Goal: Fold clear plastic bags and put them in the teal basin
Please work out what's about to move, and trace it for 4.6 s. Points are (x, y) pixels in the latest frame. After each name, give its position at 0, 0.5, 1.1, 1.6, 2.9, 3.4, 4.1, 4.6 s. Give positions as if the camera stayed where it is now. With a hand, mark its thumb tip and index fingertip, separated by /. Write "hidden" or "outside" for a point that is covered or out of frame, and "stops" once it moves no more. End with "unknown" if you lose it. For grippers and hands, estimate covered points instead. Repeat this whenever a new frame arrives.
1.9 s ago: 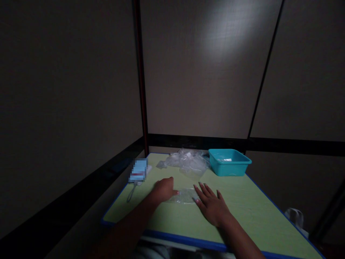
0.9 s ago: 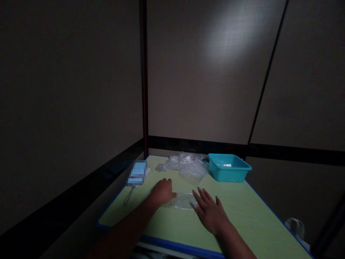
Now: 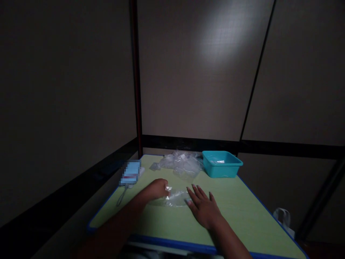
left hand: (168, 195)/(166, 192) (158, 184)/(154, 187) (161, 194)/(158, 191) (163, 190)/(159, 192) (158, 188)/(156, 187) (162, 191)/(159, 191) (162, 189)/(160, 189) (170, 193)/(168, 191)

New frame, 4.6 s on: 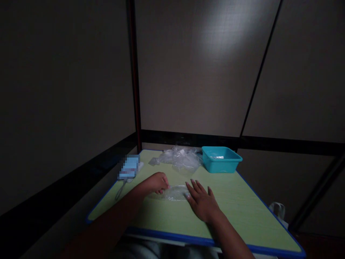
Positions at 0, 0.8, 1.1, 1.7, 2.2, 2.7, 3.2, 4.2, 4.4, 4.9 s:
left hand: (169, 187)/(167, 186) (158, 185)/(155, 183) (164, 178)/(161, 181) (162, 186)/(161, 184) (159, 188)/(157, 183) (156, 184)/(154, 180) (151, 179)/(151, 181) (170, 206)/(170, 190) (168, 207)/(169, 190) (193, 206)/(190, 190)

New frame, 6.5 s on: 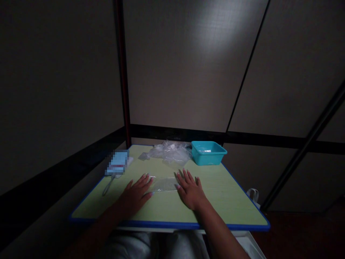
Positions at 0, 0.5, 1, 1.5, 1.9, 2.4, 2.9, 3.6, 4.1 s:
clear plastic bag: (163, 184) (163, 185) (164, 185) (163, 185) (165, 186) (169, 185) (168, 185) (169, 184) (171, 183)
left hand: (150, 194)/(154, 181) (144, 207)/(150, 190) (155, 178)/(152, 167) (148, 192)/(154, 181) (153, 193)/(157, 179) (159, 198)/(166, 188) (158, 198)/(165, 191) (160, 198)/(167, 187) (161, 194)/(167, 179)
right hand: (178, 186)/(177, 173) (185, 181)/(184, 170) (177, 188)/(174, 176) (177, 187)/(176, 174) (189, 179)/(187, 173) (187, 180)/(191, 178) (186, 181)/(191, 181) (189, 179)/(192, 182) (193, 177)/(195, 179)

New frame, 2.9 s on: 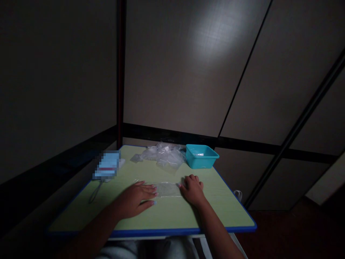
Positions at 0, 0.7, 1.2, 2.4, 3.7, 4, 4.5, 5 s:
clear plastic bag: (163, 189) (164, 188) (166, 187) (168, 186) (154, 180) (151, 183) stops
left hand: (154, 204)/(160, 196) (155, 204)/(162, 191) (156, 199)/(162, 183) (156, 202)/(165, 193) (157, 204)/(165, 195) (155, 205)/(163, 194) (155, 204)/(164, 191) (156, 204)/(164, 190)
right hand: (180, 185)/(185, 184) (184, 182)/(186, 185) (187, 180)/(189, 182) (188, 178)/(189, 181) (150, 173)/(153, 175) (164, 193)/(165, 174) (165, 194)/(164, 176) (166, 192)/(163, 177)

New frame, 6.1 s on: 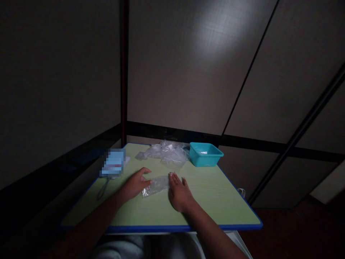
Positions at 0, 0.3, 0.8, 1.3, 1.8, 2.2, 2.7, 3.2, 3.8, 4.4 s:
left hand: (152, 180)/(151, 174) (149, 180)/(151, 174) (147, 178)/(150, 174) (152, 177)/(153, 170) (177, 189)/(172, 175) (161, 192)/(156, 178) (156, 197)/(157, 179) (156, 190)/(150, 175) (156, 193)/(153, 174) (162, 203)/(157, 179)

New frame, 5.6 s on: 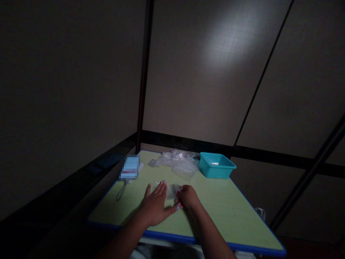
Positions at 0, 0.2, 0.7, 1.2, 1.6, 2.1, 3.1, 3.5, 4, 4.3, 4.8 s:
left hand: (176, 208)/(169, 187) (178, 212)/(169, 187) (188, 212)/(175, 187) (183, 213)/(178, 192) (181, 214)/(180, 197) (177, 217)/(179, 195) (170, 209)/(174, 198) (170, 208)/(174, 200) (172, 213)/(177, 197) unknown
right hand: (176, 194)/(178, 193) (177, 190)/(178, 191) (181, 186)/(182, 188) (180, 184)/(182, 189) (180, 189)/(179, 190) (175, 199)/(172, 186) (169, 194)/(165, 183) (174, 195)/(169, 181) (185, 182)/(182, 179) unknown

